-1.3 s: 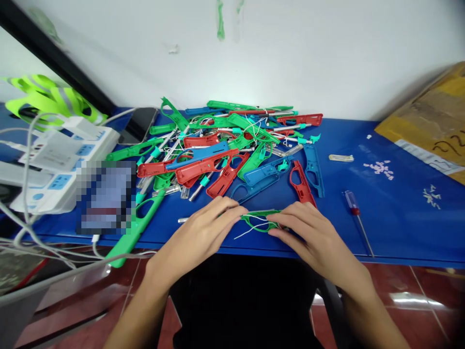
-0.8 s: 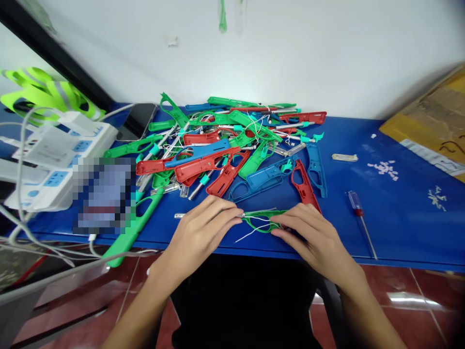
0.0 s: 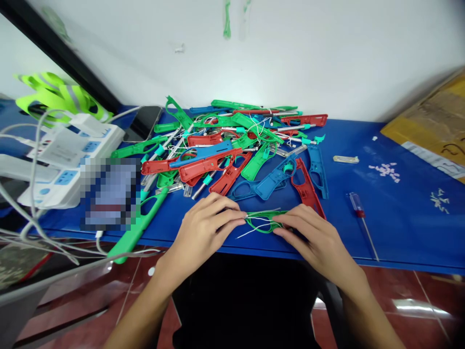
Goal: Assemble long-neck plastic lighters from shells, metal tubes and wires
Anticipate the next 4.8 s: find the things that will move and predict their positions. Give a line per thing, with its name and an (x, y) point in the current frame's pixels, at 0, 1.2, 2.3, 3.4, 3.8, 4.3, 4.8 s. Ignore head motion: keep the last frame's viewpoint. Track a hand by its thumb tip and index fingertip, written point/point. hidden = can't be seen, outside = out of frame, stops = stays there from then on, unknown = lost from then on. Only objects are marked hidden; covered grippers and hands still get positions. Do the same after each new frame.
right hand: (277, 231)/(272, 222) (280, 200)/(265, 200) (279, 214)/(272, 211) (285, 229)/(280, 222) (267, 225)/(263, 210) (258, 214)/(257, 218) (251, 220)/(249, 220)

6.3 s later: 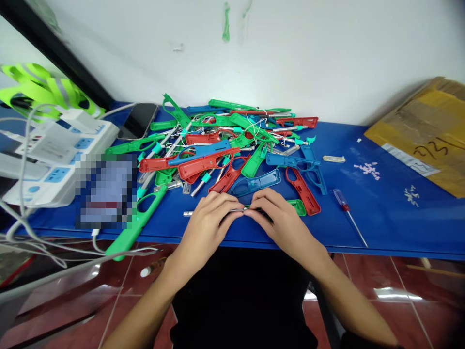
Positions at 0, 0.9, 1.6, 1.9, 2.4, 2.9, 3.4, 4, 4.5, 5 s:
green plastic lighter shell: (269, 208) (270, 211) (269, 211) (268, 211) (266, 212) (263, 213) stops
right hand: (249, 212)/(251, 214) (250, 212)/(249, 214) (255, 214)/(251, 211) (256, 214)/(252, 214) (256, 208)/(253, 211) (264, 209)/(254, 204) (267, 212)/(261, 212) (268, 210)/(255, 208) (257, 212)/(251, 209) (257, 212)/(258, 208)

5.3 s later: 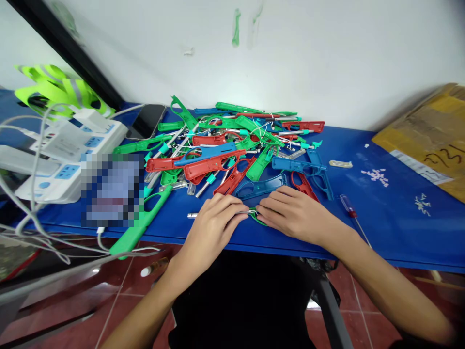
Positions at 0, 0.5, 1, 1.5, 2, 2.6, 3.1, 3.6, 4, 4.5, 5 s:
green plastic lighter shell: (264, 216) (265, 218) (265, 218) (265, 218) (264, 217) (263, 217) (263, 214) (263, 212) (264, 205) (265, 206) (272, 213)
right hand: (259, 215)/(260, 212) (261, 213)/(257, 211) (262, 211)/(254, 207) (262, 217)/(257, 214) (265, 215)/(256, 215) (257, 213)/(255, 213) (253, 214)/(251, 215) (253, 215)/(250, 215) (253, 213)/(250, 211) (266, 218)/(260, 197) (280, 230)/(270, 206)

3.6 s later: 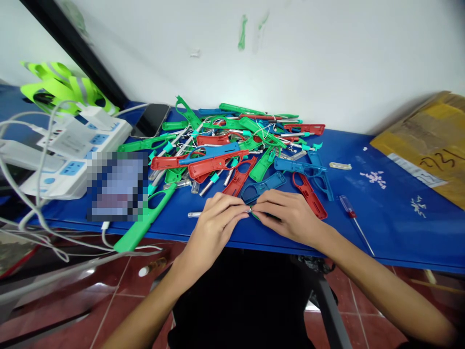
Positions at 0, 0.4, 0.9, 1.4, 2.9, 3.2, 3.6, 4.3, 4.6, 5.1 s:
green plastic lighter shell: (266, 210) (267, 204) (268, 205) (274, 212) (275, 218) (274, 215) (276, 214) (276, 215) (289, 218) (289, 219)
left hand: (246, 215)/(254, 211) (244, 211)/(250, 207) (245, 212)/(250, 207) (248, 211)/(252, 208) (246, 216)/(253, 213) (247, 217)/(253, 212) (260, 210)/(257, 208) (194, 182)/(195, 179) (258, 216)/(262, 207) (249, 209)/(255, 198)
right hand: (256, 213)/(253, 214) (256, 211)/(253, 209) (269, 217)/(263, 196) (282, 229)/(273, 205) (283, 227)/(276, 217) (287, 218)/(279, 212) (286, 217)/(280, 213) (288, 215)/(282, 207) (317, 196)/(313, 183) (322, 145)/(314, 142)

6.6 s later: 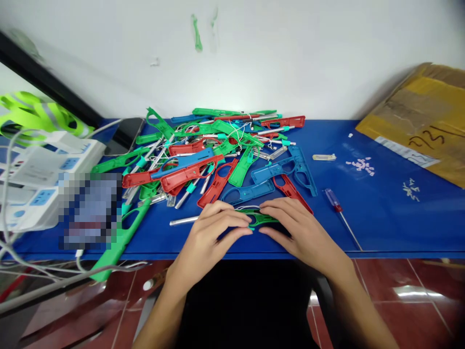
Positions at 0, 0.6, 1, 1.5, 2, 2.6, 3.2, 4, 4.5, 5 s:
clear fuel tank with teal valve: (243, 226) (243, 228) (243, 227) (242, 228) (242, 228) (243, 229) (236, 220) (245, 220) (246, 226) (249, 227)
left hand: (248, 232)/(252, 230) (250, 231)/(252, 230) (252, 232)/(252, 229) (252, 232)/(252, 228) (252, 232)/(251, 231) (251, 231)/(252, 231) (242, 212)/(248, 212) (249, 227)/(253, 217) (241, 229)/(254, 225) (249, 220)/(252, 216)
right hand: (262, 230)/(257, 214) (269, 216)/(260, 212) (271, 213)/(262, 210) (265, 214)/(259, 211) (268, 210)/(261, 207) (267, 211)/(260, 208) stops

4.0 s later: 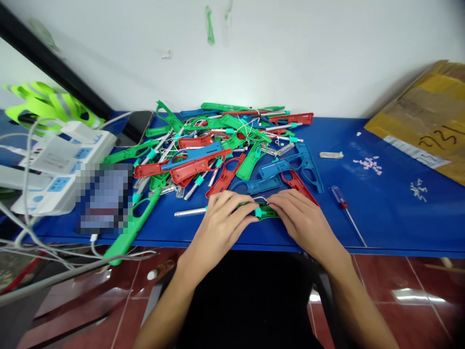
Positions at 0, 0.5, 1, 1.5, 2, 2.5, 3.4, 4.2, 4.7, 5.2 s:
metal tube with white wire: (202, 210) (201, 213) (202, 216) (201, 219) stops
left hand: (256, 219)/(261, 210) (249, 221)/(262, 217) (257, 213)/(261, 209) (255, 214)/(261, 204) (255, 214)/(261, 211) (252, 219)/(260, 215) (260, 227)/(261, 216) stops
right hand: (275, 207)/(265, 205) (272, 209)/(262, 207) (273, 208)/(263, 207) (272, 207)/(262, 207) (271, 207)/(263, 207) (269, 207)/(264, 208) (274, 211)/(267, 208) (272, 214)/(264, 212) (271, 215)/(263, 213) (271, 215)/(269, 215)

